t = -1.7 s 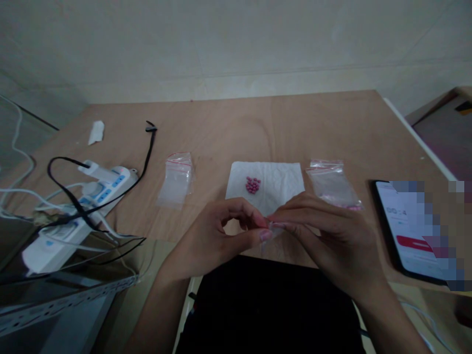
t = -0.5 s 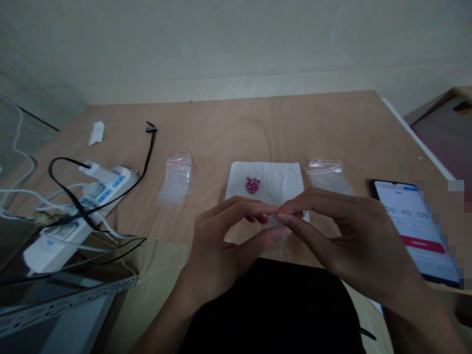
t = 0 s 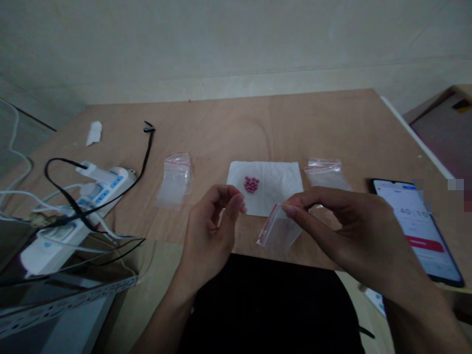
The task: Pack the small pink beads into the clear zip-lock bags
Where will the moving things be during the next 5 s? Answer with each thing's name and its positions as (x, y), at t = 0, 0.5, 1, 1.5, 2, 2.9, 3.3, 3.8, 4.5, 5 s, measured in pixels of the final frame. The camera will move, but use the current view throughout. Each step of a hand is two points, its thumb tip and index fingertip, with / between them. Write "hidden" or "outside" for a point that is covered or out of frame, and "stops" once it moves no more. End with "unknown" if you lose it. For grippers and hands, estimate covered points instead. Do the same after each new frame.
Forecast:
clear zip-lock bag: (280, 231) (273, 237) (271, 236) (281, 243) (296, 239) (332, 182) stops
clear zip-lock bag: (172, 184) (172, 184) (172, 184) (172, 184) (172, 184) (177, 176) (180, 173) (189, 179) (232, 191) (237, 195)
left hand: (244, 196)/(245, 206) (268, 210)/(269, 218) (269, 200)/(263, 200) (263, 212)/(251, 200) (251, 213)/(251, 213) (175, 174)/(181, 180) (193, 177)/(175, 168) (205, 184)/(183, 155) (250, 203)/(230, 165) (252, 215)/(241, 180)
right hand: (286, 206)/(283, 214) (278, 212)/(273, 221) (277, 210)/(273, 220) (286, 216)/(283, 226) (296, 214)/(294, 222) (347, 158)/(348, 151) (335, 168)/(357, 151) (281, 164)/(276, 153) (245, 188)/(239, 189) (240, 208)/(241, 198)

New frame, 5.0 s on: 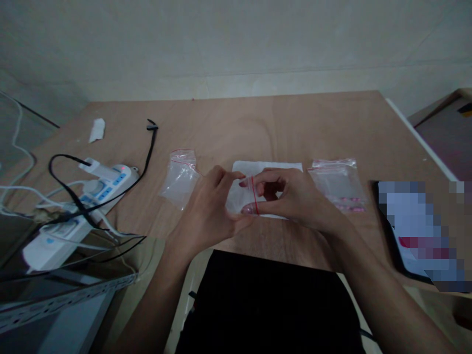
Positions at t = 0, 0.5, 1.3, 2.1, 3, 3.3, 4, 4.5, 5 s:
clear zip-lock bag: (243, 195) (226, 193) (232, 194) (234, 194) (246, 196) (248, 195) (273, 199) (275, 200) (275, 207)
left hand: (256, 215)/(245, 179) (254, 195)/(236, 182) (245, 199)/(239, 186) (247, 195)/(241, 184) (259, 197)/(243, 177) (267, 205)/(245, 176) (261, 185)/(257, 185) (268, 192)/(264, 191) (276, 199)/(273, 197)
right hand: (244, 207)/(245, 198) (266, 179)/(258, 170) (261, 178)/(258, 180) (260, 174)/(258, 178) (241, 188)/(235, 192) (255, 197)/(253, 199) (286, 184)/(290, 188) (279, 193)/(282, 194) (279, 197)/(284, 200)

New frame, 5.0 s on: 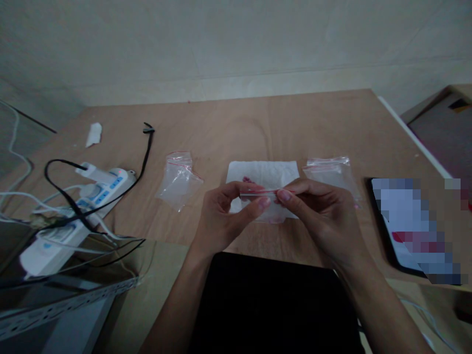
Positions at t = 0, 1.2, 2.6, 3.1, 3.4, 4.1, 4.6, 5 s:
clear zip-lock bag: (268, 206) (333, 185) stops
clear zip-lock bag: (178, 186) (187, 179) (238, 198) (238, 198) (238, 200) (254, 192) (253, 190) (248, 194)
pinch of pink beads: (274, 220) (352, 204) stops
left hand: (268, 198)/(266, 196) (205, 183)/(182, 167) (252, 212)/(242, 173) (253, 215)/(241, 183) (245, 212)/(240, 181) (245, 207)/(251, 206) (243, 204)/(247, 204) (243, 205)/(246, 206)
right hand: (271, 196)/(276, 199) (347, 155)/(367, 137) (241, 198)/(242, 206) (250, 214)/(248, 211) (254, 210)/(254, 214) (262, 196)/(264, 211) (260, 206)/(259, 202) (262, 197)/(260, 197)

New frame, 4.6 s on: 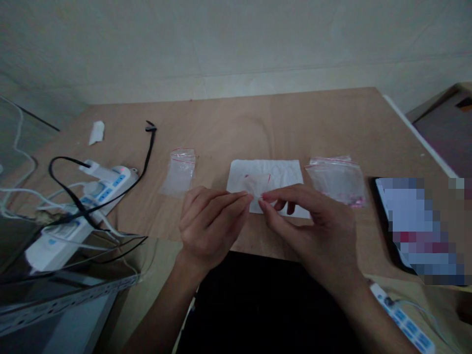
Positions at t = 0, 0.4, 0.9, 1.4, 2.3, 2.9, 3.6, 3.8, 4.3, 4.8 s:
clear zip-lock bag: (257, 188) (251, 192) (250, 195) (243, 194) (232, 194) (231, 194) (220, 195) (223, 195) (228, 198) (257, 203)
pinch of pink beads: hidden hidden hidden hidden hidden hidden (223, 203) (225, 203) (238, 207) (260, 213)
left hand: (246, 203)/(250, 202) (246, 203)/(248, 204) (243, 205)/(248, 207) (269, 224)/(245, 162) (244, 192)/(234, 182) (244, 191)/(234, 180) (238, 189)/(221, 184) (238, 190)/(222, 184) (251, 201)/(226, 191) (239, 187)/(241, 192)
right hand: (263, 204)/(262, 201) (265, 195)/(263, 195) (258, 199)/(258, 203) (256, 214)/(248, 215) (253, 180)/(246, 184) (254, 175)/(247, 179) (255, 187)/(256, 186) (253, 189)/(255, 191) (230, 208)/(230, 213) (277, 195)/(273, 202)

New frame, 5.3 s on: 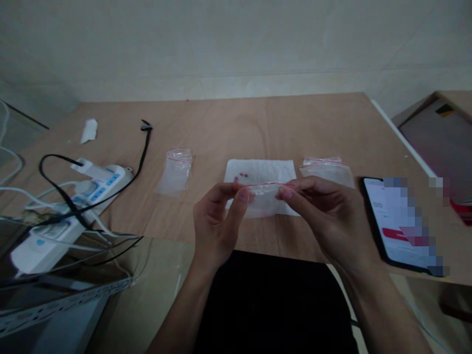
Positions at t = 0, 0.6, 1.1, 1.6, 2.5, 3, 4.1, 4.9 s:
clear zip-lock bag: (263, 200) (268, 203) (273, 200) (279, 195) (336, 166) stops
clear zip-lock bag: (174, 174) (174, 174) (174, 174) (174, 174) (176, 163) (223, 177) (213, 211) (235, 183)
left hand: (251, 188)/(249, 194) (272, 198)/(272, 199) (289, 195)/(286, 201) (257, 176)/(262, 199) (189, 164)/(168, 155) (239, 188)/(228, 147) (224, 206)/(218, 186) (243, 185)/(235, 163)
right hand: (278, 192)/(280, 193) (272, 199)/(270, 199) (291, 187)/(284, 202) (300, 175)/(295, 171) (332, 159)/(333, 154) (232, 179)/(220, 175) (243, 174)/(238, 179) (238, 160)/(230, 163)

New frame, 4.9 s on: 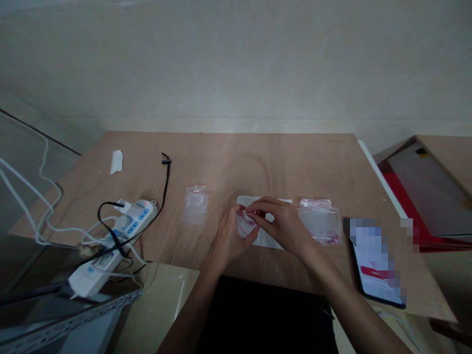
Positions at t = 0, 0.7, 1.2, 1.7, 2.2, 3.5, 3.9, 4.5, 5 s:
clear zip-lock bag: (244, 224) (269, 227) (278, 244) (279, 244) (277, 247) (322, 223) stops
clear zip-lock bag: (195, 206) (195, 206) (195, 206) (195, 206) (195, 206) hidden (197, 199) (248, 227) (260, 234)
pinch of pink beads: (245, 211) (262, 229) (280, 247) hidden hidden hidden hidden hidden hidden
left hand: (251, 227)/(245, 210) (282, 229)/(269, 209) (266, 230)/(265, 233) (272, 237)/(271, 237) (276, 239)/(274, 240) unknown
right hand: (248, 213)/(241, 213) (268, 231)/(263, 224) (285, 230)/(281, 220) (282, 235)/(280, 238) (274, 238)/(270, 242) (330, 203)/(329, 198) (335, 205)/(340, 197) (256, 222)/(258, 221) (262, 232)/(259, 232)

